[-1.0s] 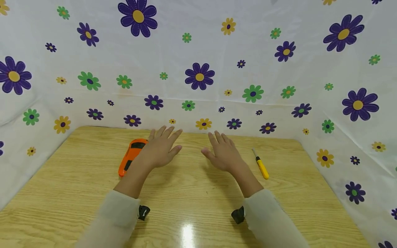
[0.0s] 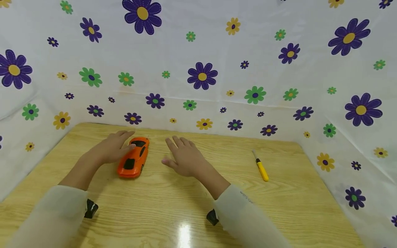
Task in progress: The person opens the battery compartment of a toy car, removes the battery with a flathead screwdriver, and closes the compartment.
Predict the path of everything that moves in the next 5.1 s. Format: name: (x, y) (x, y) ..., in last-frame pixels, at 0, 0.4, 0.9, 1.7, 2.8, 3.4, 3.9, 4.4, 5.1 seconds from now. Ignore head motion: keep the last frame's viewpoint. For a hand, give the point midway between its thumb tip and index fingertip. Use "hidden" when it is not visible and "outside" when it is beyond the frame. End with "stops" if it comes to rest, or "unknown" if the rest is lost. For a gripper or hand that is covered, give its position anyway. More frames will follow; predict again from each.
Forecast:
orange toy car: (134, 158) (134, 158) (134, 157) (133, 157) (143, 160) (157, 161) (173, 162) (190, 163) (201, 164)
left hand: (139, 139) (138, 141) (138, 143) (137, 143) (147, 147) (159, 148) (175, 148) (191, 150) (202, 150)
right hand: (166, 149) (150, 159) (137, 169) (131, 169) (144, 173) (157, 174) (174, 175) (191, 175) (201, 175)

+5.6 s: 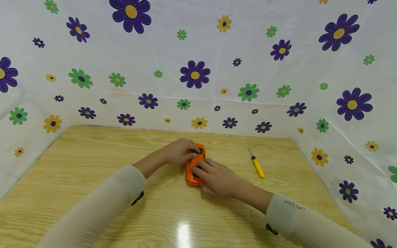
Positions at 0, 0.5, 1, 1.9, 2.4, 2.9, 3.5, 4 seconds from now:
orange toy car: (195, 163) (199, 168) (198, 169) (200, 168) (201, 168) (199, 169) (198, 177) (196, 185)
left hand: (199, 154) (197, 158) (195, 158) (193, 168) (193, 168) (190, 170) (188, 178) (186, 183)
right hand: (197, 175) (207, 178) (205, 177) (212, 172) (213, 170) (212, 172) (213, 180) (213, 186)

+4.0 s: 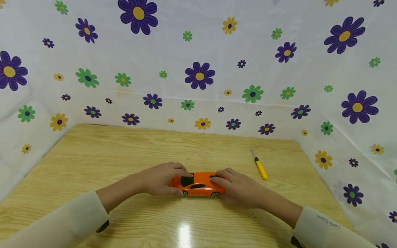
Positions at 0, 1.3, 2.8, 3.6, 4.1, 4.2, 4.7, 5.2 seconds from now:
orange toy car: (199, 185) (200, 170) (198, 168) stops
left hand: (189, 183) (185, 167) (180, 160) (176, 169) (177, 167) (176, 166) (176, 161) (177, 159)
right hand: (216, 187) (220, 169) (219, 164) (222, 167) (222, 167) (222, 166) stops

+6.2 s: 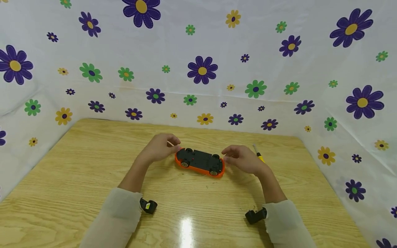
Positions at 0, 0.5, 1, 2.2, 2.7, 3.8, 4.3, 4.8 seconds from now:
left hand: (183, 146) (193, 157) (193, 162) (191, 161) (191, 161) (189, 151) (188, 147) (190, 151)
right hand: (223, 156) (215, 161) (210, 168) (207, 173) (204, 175) (201, 177) stops

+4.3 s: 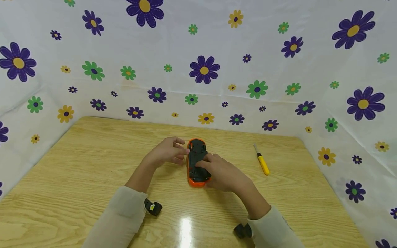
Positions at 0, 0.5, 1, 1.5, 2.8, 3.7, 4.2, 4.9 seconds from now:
left hand: (189, 146) (191, 150) (192, 154) stops
right hand: (200, 176) (200, 175) (199, 175) (199, 172) (202, 158) (204, 158) (204, 157) (206, 151)

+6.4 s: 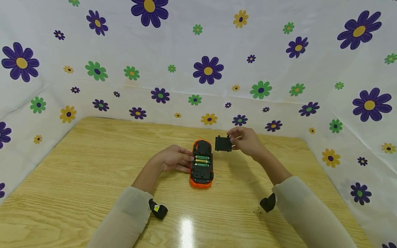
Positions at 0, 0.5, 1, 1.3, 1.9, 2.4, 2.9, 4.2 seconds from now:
yellow-handled flathead screwdriver: (266, 161) (266, 161) (266, 161) (266, 161) (266, 161) (266, 161) (266, 161) (262, 148)
right hand: (230, 137) (234, 137) (233, 140) (233, 140) (246, 139) (259, 149) (264, 158) (258, 150)

